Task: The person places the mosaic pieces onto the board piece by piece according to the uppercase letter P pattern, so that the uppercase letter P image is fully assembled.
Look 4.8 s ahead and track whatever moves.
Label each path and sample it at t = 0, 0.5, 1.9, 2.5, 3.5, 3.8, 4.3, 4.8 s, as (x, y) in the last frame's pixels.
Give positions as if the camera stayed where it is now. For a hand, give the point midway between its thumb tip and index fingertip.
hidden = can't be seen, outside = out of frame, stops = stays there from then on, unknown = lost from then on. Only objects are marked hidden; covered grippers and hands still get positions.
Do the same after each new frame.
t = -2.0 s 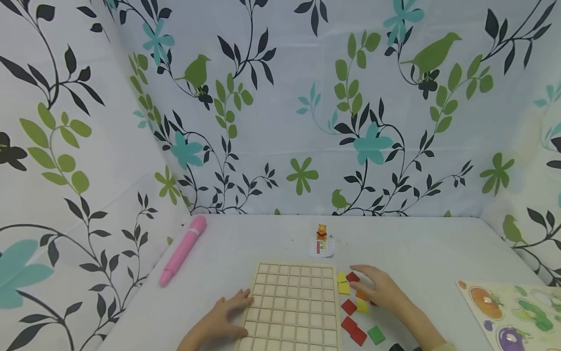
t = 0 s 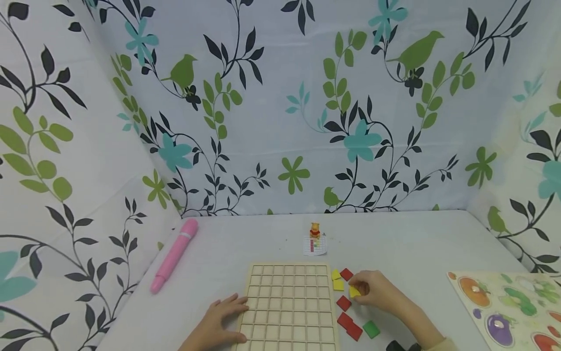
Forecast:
yellow square mosaic tile: (355, 292) (339, 282) (301, 276) stops
right hand: (344, 290) (332, 281) (295, 276) (292, 279) (338, 265) (343, 272) (346, 287) (346, 285)

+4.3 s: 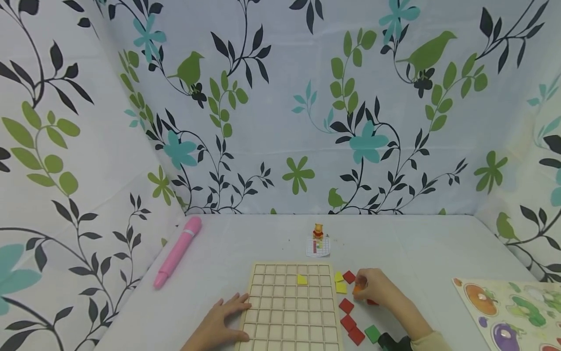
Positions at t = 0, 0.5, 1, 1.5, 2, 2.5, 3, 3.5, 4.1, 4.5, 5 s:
orange square mosaic tile: (358, 290) (358, 288) (342, 279) (314, 272) (297, 273) (292, 277) stops
right hand: (349, 290) (349, 288) (334, 278) (306, 273) (290, 273) (285, 277) (284, 279) (286, 273) (315, 259) (329, 260) (336, 266)

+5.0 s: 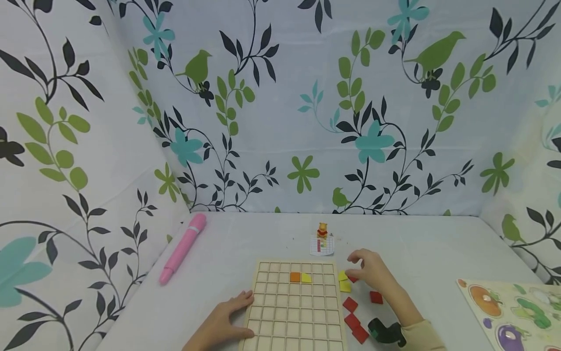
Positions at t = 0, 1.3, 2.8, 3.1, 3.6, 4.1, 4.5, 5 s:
red square mosaic tile: (353, 277) (353, 276) (349, 269) (341, 266) (320, 265) (298, 267) (287, 272) (284, 276)
right hand: (341, 265) (346, 280) (343, 270) (334, 266) (314, 266) (293, 268) (282, 272) (280, 278)

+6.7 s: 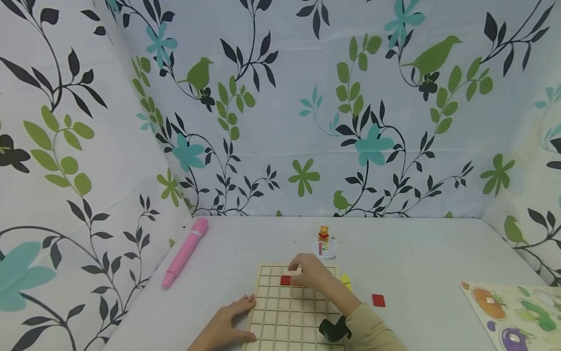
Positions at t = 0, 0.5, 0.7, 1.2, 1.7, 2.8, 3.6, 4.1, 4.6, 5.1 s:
red square mosaic tile: (352, 307) (352, 307) (352, 307) (352, 307) (352, 307) (353, 305) (354, 297) (352, 292) (344, 286) (330, 278)
right hand: (286, 274) (309, 266) (321, 265) (336, 281) (341, 296) (347, 305) (347, 298) (345, 294) (338, 287) (325, 279)

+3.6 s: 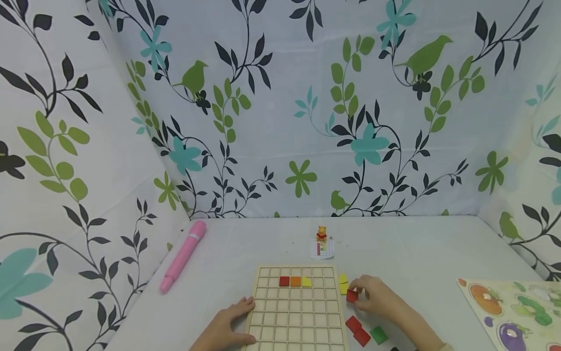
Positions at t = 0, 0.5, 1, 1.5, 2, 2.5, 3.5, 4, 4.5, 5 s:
red square mosaic tile: (352, 296) (350, 292) (342, 285) (328, 278) (312, 274) (301, 280) (284, 290) stops
right hand: (345, 297) (344, 293) (336, 286) (323, 279) (309, 276) (297, 281) (280, 290) (280, 293) stops

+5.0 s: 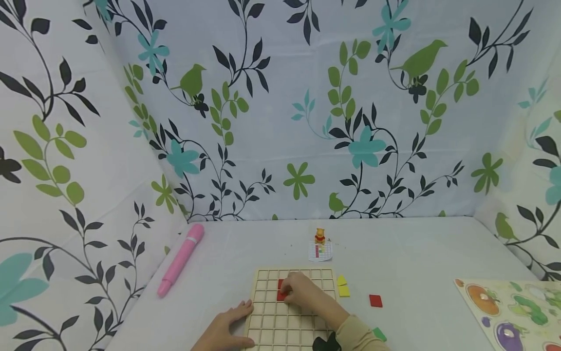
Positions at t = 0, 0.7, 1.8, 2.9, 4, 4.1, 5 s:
right hand: (278, 297) (280, 293) (331, 270) (357, 291) (367, 302) (367, 302) (361, 298)

